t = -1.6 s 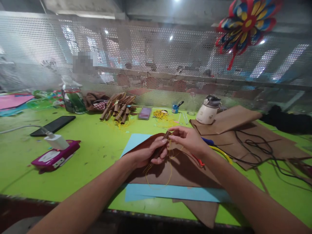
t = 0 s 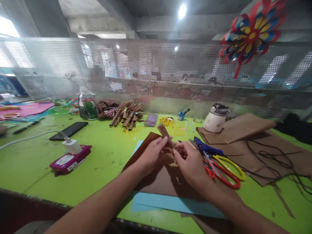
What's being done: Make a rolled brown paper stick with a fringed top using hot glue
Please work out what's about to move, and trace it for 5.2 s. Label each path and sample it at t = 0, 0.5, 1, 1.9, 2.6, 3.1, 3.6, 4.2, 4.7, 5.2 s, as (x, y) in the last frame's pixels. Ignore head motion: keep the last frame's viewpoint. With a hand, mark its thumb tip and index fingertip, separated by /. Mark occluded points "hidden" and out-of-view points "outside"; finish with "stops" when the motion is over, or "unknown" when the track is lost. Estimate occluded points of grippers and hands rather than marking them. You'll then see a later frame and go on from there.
brown paper stick with yellow string: (168, 143) (170, 145) (170, 145) (180, 158) (172, 147) (169, 143) (168, 143) (158, 138) (157, 145) (193, 194)
red utility knife: (208, 170) (208, 170) (208, 170) (208, 170) (208, 170) (208, 170) (208, 170) (190, 150) (202, 145) (143, 146)
left hand: (170, 139)/(176, 142) (174, 147)/(177, 145) (173, 147)/(177, 145) (182, 162)/(183, 168) (173, 149)/(177, 154) (172, 145)/(176, 146) (172, 145)/(177, 146) (161, 136)/(164, 137) (161, 143)/(163, 146) (187, 200)/(187, 208)
right hand: (174, 151)/(174, 151) (170, 152)/(172, 153) (170, 151)/(172, 153) (190, 148)/(180, 141) (189, 137)/(185, 142) (180, 145)/(176, 150) (175, 157)/(171, 159) (195, 157)/(194, 157) (200, 142)/(199, 137) (155, 151)/(151, 145)

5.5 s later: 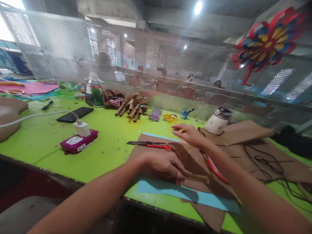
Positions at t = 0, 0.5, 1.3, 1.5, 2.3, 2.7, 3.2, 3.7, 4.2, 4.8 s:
brown paper stick with yellow string: (190, 176) (176, 144) (185, 141) (176, 144) (177, 146) stops
blue hot glue gun: (206, 145) (205, 145) (207, 144) (218, 135) (208, 144) (209, 140) (210, 139) stops
left hand: (185, 181)/(184, 189) (180, 144)/(182, 147) (187, 144)/(190, 146) (180, 144)/(183, 146) (181, 146)/(183, 148) stops
right hand: (173, 134)/(171, 130) (211, 144)/(208, 142) (209, 150)/(207, 148) (218, 139)/(216, 137) (203, 149)/(199, 146) (206, 144)/(202, 150) (208, 142)/(206, 151) (208, 142)/(207, 151) (207, 143)/(206, 152) (208, 143)/(207, 153)

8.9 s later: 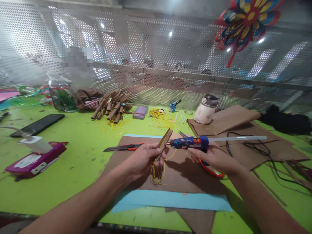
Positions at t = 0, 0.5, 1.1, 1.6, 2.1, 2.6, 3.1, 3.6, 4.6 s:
blue hot glue gun: (192, 143) (191, 144) (196, 137) (194, 139) (193, 142) (197, 136) (203, 132) (201, 133) (191, 141)
right hand: (189, 150)/(190, 157) (188, 151)/(193, 161) (191, 143)/(190, 148) (190, 146)/(194, 157) (190, 148)/(190, 156) (193, 142)/(195, 152) (197, 137)/(199, 145) (196, 139)/(197, 146) (188, 149)/(191, 159)

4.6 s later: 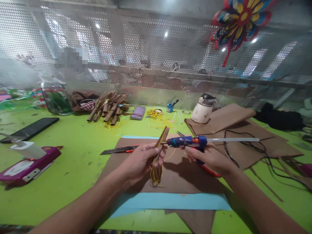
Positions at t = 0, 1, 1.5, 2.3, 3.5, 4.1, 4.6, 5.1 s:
blue hot glue gun: (189, 142) (188, 137) (193, 133) (192, 136) (189, 139) (186, 139) (199, 129) (191, 140)
left hand: (164, 148)/(169, 151) (164, 147)/(168, 144) (166, 148)/(169, 146) (164, 148)/(168, 145) (162, 147)/(166, 147) (162, 147)/(167, 147) (162, 149)/(166, 145) (159, 148)/(163, 145)
right hand: (186, 149)/(190, 159) (186, 142)/(181, 147) (191, 137)/(186, 142) (189, 143)/(186, 148) (188, 146)/(184, 150) (184, 143)/(182, 149) (193, 132)/(193, 137) (191, 147)/(189, 139)

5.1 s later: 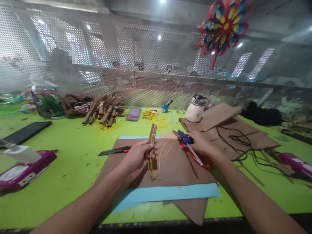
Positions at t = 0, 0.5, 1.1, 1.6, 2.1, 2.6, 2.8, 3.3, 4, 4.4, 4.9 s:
brown paper stick with yellow string: (152, 144) (159, 147) (166, 159) (166, 160) (166, 155) (167, 155) (166, 156) (166, 155) (166, 152) (166, 153) (157, 150)
left hand: (156, 146)/(159, 143) (161, 152)/(166, 151) (166, 165)/(172, 165) (170, 156)/(171, 166) (170, 156)/(168, 165) (172, 158)/(168, 165) (173, 156)/(169, 164) (171, 153)/(169, 165) (170, 153)/(167, 164) (168, 154)/(167, 165) (157, 145)/(163, 145)
right hand: (186, 145)/(184, 138) (175, 136)/(171, 128) (178, 158)/(175, 155) (178, 159)/(175, 156) (176, 142)/(175, 140) (172, 147)/(170, 140) (170, 148)/(168, 144) (168, 149)/(165, 139) (172, 143)/(168, 141) (172, 142)/(167, 141) (178, 136)/(181, 143)

